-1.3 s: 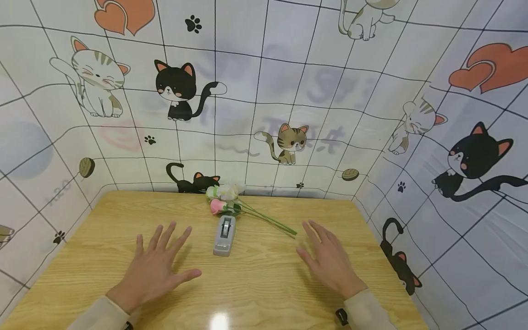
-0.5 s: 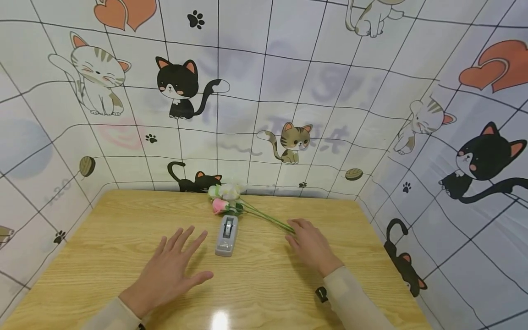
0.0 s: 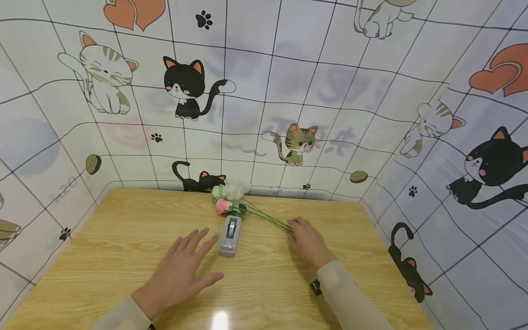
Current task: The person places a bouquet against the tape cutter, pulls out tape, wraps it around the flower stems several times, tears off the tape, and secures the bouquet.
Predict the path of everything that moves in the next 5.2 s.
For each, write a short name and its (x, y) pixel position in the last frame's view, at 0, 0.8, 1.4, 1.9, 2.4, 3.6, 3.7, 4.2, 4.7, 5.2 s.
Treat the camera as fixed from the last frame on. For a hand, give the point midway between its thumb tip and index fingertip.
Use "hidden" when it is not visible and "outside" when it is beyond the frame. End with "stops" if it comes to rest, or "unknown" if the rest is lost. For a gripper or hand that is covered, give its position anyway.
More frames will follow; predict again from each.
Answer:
bouquet of pink, white and green flowers: (243, 204) (242, 205) (239, 205) (239, 201) (232, 200) (198, 229) (197, 230) (187, 241) (183, 249) (180, 255)
left hand: (223, 255) (234, 257) (242, 259) (250, 262) (250, 262) (228, 253) (228, 252) (225, 246) stops
right hand: (291, 229) (290, 235) (288, 233) (285, 230) (282, 231) (262, 253) (261, 254) (260, 268) (258, 277) (260, 283)

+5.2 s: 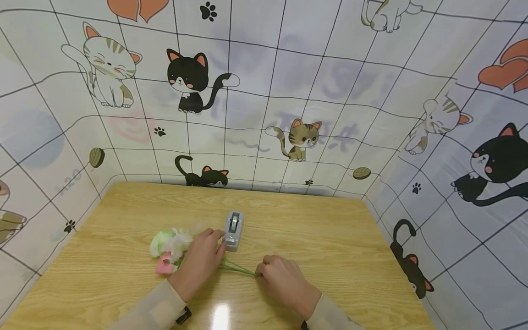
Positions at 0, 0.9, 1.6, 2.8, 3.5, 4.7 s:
left hand: (229, 239) (233, 237) (231, 239) (225, 249) (214, 270) (211, 272)
right hand: (262, 278) (249, 226) (240, 223) stops

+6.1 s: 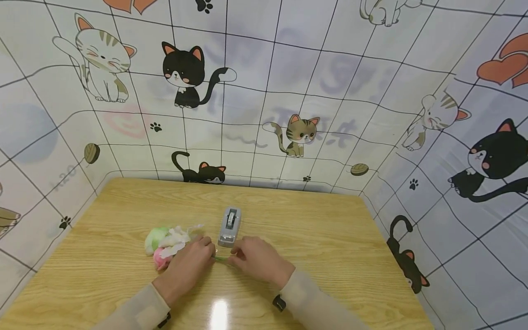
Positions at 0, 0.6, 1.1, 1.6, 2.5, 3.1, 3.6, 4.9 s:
left hand: (216, 259) (216, 256) (219, 257) (220, 260) (223, 256) (222, 256) (224, 247) (223, 252)
right hand: (233, 259) (232, 264) (233, 264) (237, 259) (237, 257) (236, 259) (238, 255) (241, 229)

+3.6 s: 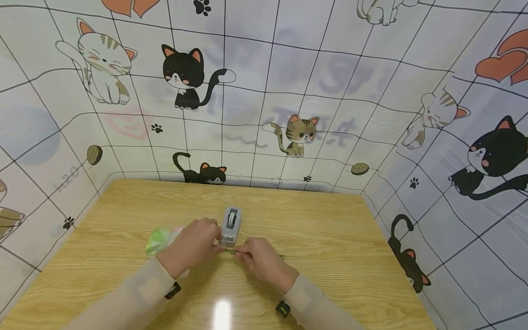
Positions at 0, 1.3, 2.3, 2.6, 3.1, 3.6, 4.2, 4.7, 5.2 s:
bouquet of pink, white and green flowers: (177, 240) (176, 245) (174, 245) (172, 250) (172, 252) (171, 250) (171, 243) (180, 240) (179, 240)
left hand: (224, 247) (223, 252) (221, 259) (218, 265) (221, 265) (222, 267) (225, 265) (228, 265) (227, 260)
right hand: (238, 255) (241, 229) (240, 227) (240, 227) (236, 262) (236, 266) (238, 265) stops

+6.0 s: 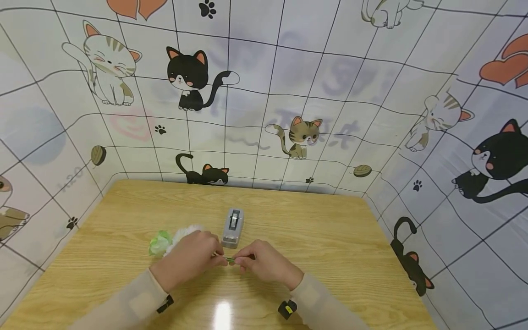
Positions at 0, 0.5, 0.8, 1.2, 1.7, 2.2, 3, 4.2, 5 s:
left hand: (228, 262) (228, 256) (225, 262) (226, 261) (225, 257) (228, 258) (227, 258) (229, 251) (228, 252)

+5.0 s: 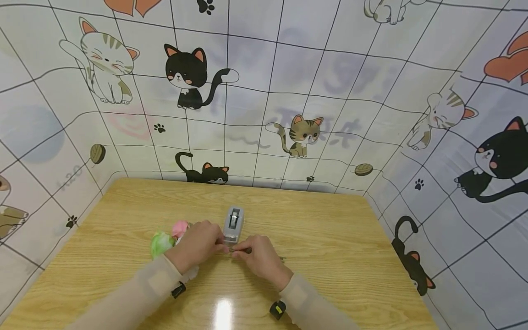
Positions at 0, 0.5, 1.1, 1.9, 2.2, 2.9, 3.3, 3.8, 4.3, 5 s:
bouquet of pink, white and green flowers: (181, 240) (181, 241) (181, 241) (181, 241) (179, 237) (211, 208) (222, 206) (232, 206) (238, 208) (241, 208)
left hand: (228, 251) (227, 253) (227, 253) (227, 253) (226, 252) (232, 235) (240, 231) (244, 230) (249, 229) (250, 231)
right hand: (234, 254) (235, 255) (236, 249) (237, 253) (237, 255) (243, 244) (247, 242) (244, 247) stops

